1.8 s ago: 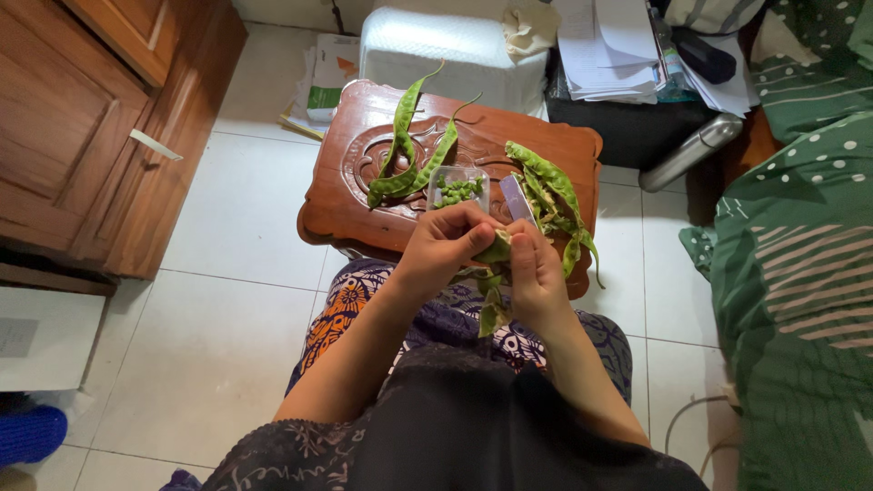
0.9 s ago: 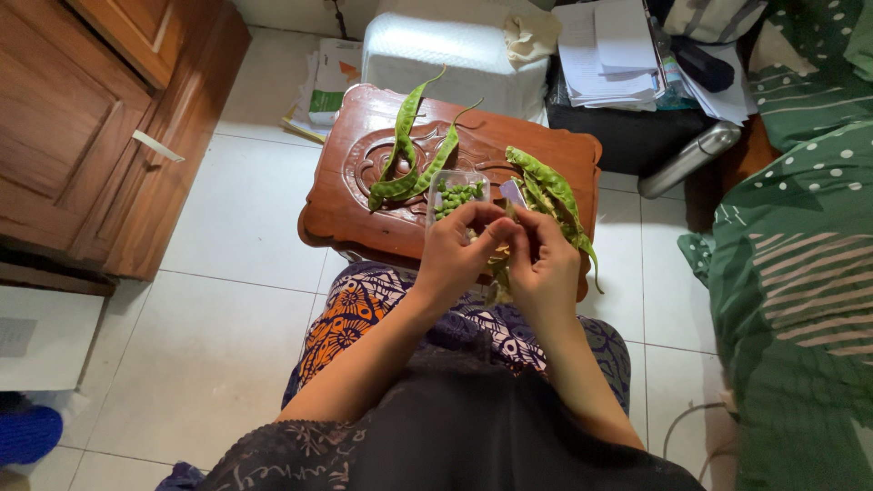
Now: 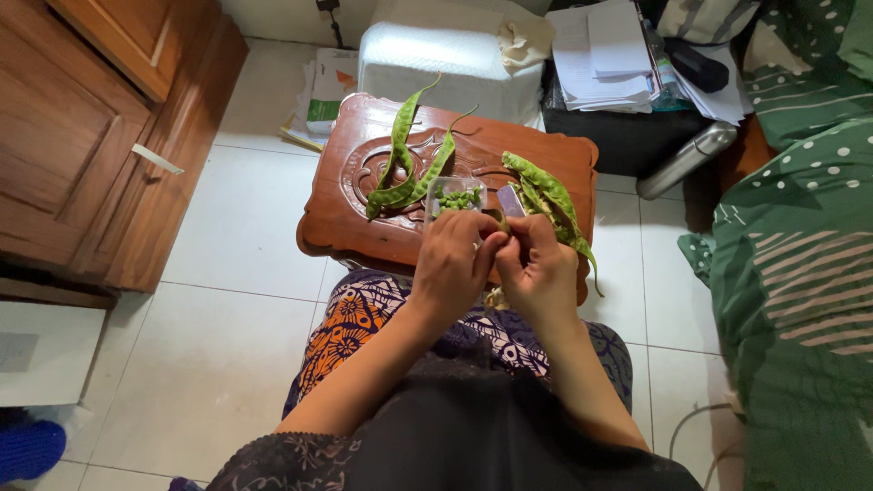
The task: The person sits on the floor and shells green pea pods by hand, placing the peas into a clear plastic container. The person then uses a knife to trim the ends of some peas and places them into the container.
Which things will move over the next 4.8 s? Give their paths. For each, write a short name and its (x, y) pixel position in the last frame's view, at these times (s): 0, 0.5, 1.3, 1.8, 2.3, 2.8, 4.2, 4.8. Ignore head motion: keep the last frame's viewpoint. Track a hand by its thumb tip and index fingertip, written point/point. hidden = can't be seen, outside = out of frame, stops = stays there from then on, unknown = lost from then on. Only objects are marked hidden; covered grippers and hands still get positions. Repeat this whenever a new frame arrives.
split green bean pod: (496, 259) (489, 255) (495, 262) (492, 266) (494, 278) (498, 264) (483, 222) (483, 222)
purple kitchen knife: (510, 203) (510, 203) (510, 203) (510, 203) (510, 203) (510, 203) (510, 203) (499, 227)
left hand: (501, 236)/(490, 229) (498, 235)/(486, 223) (494, 229)/(489, 227) (489, 220)/(488, 230) (502, 244)/(487, 233) (492, 234)/(502, 226) (445, 266)/(444, 262) (439, 270)/(441, 263)
right hand: (508, 236)/(512, 224) (497, 232)/(506, 217) (504, 228)/(511, 223) (503, 233)/(500, 212) (512, 226)/(500, 224) (510, 228)/(510, 221) (503, 275)/(505, 268) (529, 304)/(537, 272)

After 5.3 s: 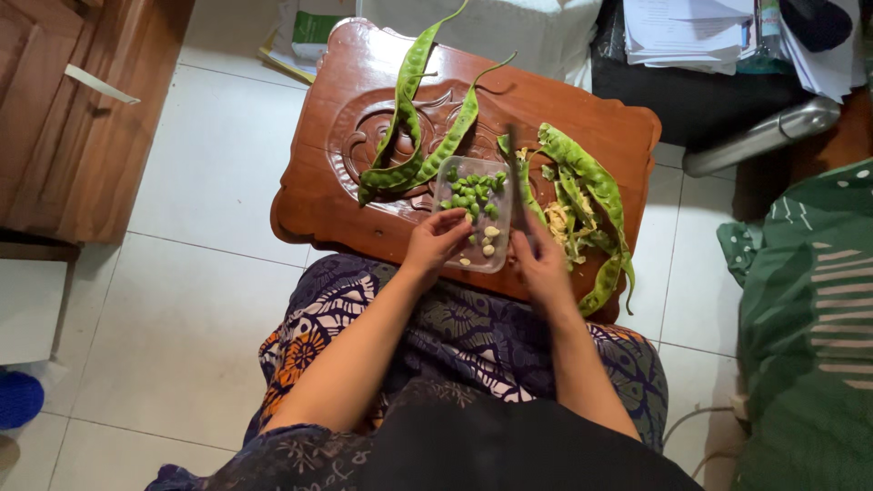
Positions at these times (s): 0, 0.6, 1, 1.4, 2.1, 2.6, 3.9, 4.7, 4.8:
purple kitchen knife: (518, 205) (455, 205) (457, 201) (454, 201) (487, 192) (497, 190) (483, 191) (453, 190) (451, 190)
right hand: (516, 241)/(523, 212) (469, 247)/(475, 219) (473, 245)/(471, 225) (470, 249)/(473, 222) (509, 232)/(489, 240) (505, 234)/(505, 212) (497, 239)/(496, 218) (465, 252)/(476, 221) (465, 250)/(475, 220)

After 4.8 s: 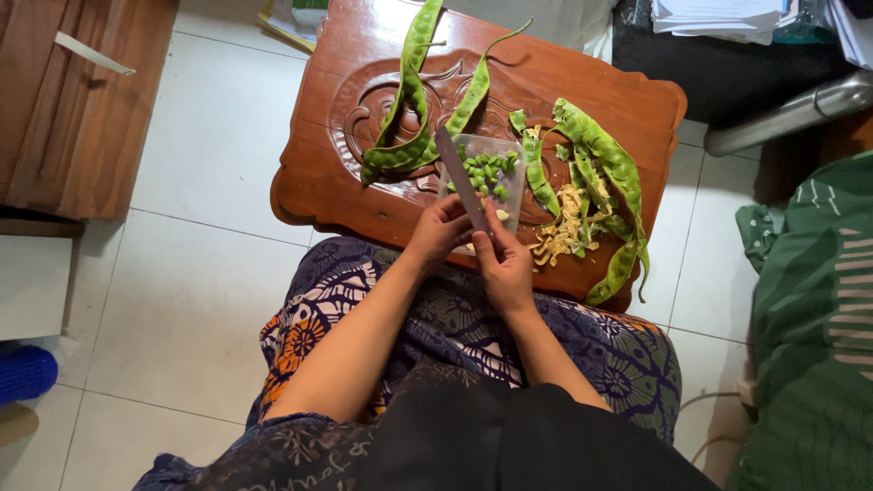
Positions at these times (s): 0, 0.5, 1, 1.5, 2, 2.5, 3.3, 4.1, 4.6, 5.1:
purple kitchen knife: (469, 199) (468, 201) (511, 197) (506, 202) (559, 198) (595, 204) (496, 197) (487, 202) (497, 206) (526, 199)
right hand: (476, 234)/(487, 201) (478, 235)/(488, 208) (520, 216)/(504, 203) (524, 216)/(501, 226) (571, 210)/(549, 219) (606, 208)/(582, 224) (514, 228)/(497, 211) (497, 230)/(501, 207) (513, 225)/(492, 238) (539, 215)/(517, 225)

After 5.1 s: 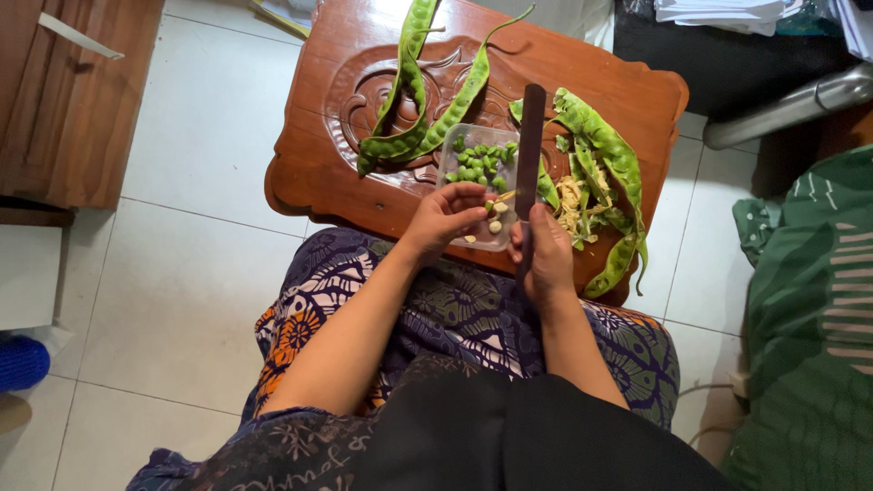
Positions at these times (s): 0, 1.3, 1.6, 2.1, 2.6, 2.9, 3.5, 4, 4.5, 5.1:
purple kitchen knife: (527, 188) (575, 192) (495, 194) (492, 191) (595, 181) (604, 202) (591, 196) (507, 210) (484, 204) (497, 197)
pale-skinned bean: (491, 205) (487, 208) (486, 210) (486, 210) (464, 198) hidden hidden hidden hidden hidden
pale-skinned bean: (469, 237) (469, 237) (469, 237) (469, 237) (469, 237) (472, 228) (479, 210) (495, 210) stops
left hand: (480, 213)/(483, 192) (487, 219)/(481, 197) (487, 221)/(482, 199) (487, 218)/(482, 199) (466, 200)/(461, 187) (475, 234)/(467, 232) (479, 219)/(472, 216) (487, 211)/(488, 202) stops
right hand: (540, 205)/(517, 214) (578, 200)/(565, 209) (511, 223)/(492, 208) (507, 217)/(491, 228) (600, 198)/(584, 207) (612, 212)/(597, 217) (598, 209)/(584, 201) (513, 237)/(504, 207) (501, 241)/(498, 211) (516, 230)/(497, 216)

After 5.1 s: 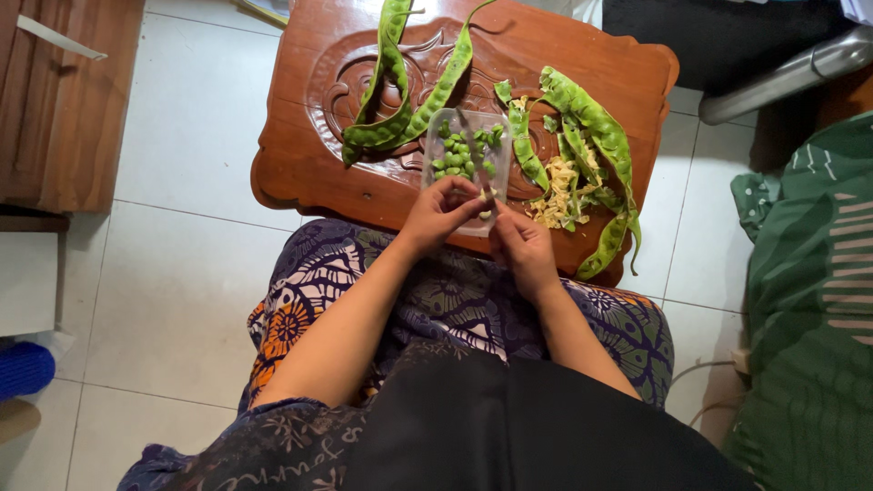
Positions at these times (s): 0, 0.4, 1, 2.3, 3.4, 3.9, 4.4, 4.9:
purple kitchen knife: (484, 184) (494, 185) (472, 194) (487, 194) (503, 191) (485, 186) (493, 186) (483, 189)
right hand: (504, 217)/(485, 204) (509, 210)/(486, 216) (482, 228)/(488, 200) (493, 226)/(490, 195) (520, 211)/(502, 222) (499, 222)/(488, 199) (509, 217)/(488, 202) (500, 223)/(488, 199)

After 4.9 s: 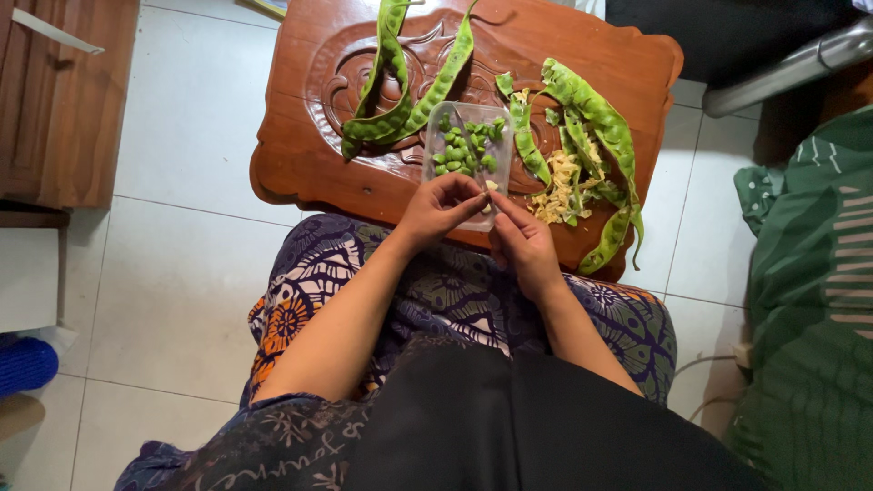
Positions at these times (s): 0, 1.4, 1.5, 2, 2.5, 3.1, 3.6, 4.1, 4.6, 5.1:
purple kitchen knife: (483, 183) (499, 181) (490, 179) (481, 190) (503, 188) (515, 182) (515, 183) (501, 182) (473, 191) (514, 181)
left hand: (480, 202)/(479, 197) (475, 197)/(482, 189) (476, 200)/(482, 191) (480, 204)/(480, 199) (477, 200)/(479, 195) (474, 198)/(484, 189) (475, 202)/(486, 187) (475, 206)/(478, 191) (475, 208)/(477, 196) (469, 193)/(478, 177)
right hand: (501, 217)/(488, 193) (514, 210)/(490, 206) (506, 215)/(485, 199) (493, 221)/(487, 194) (522, 207)/(502, 215) (533, 201)/(511, 211) (530, 204)/(512, 212) (515, 214)/(497, 190) (487, 226)/(481, 194) (530, 203)/(516, 220)

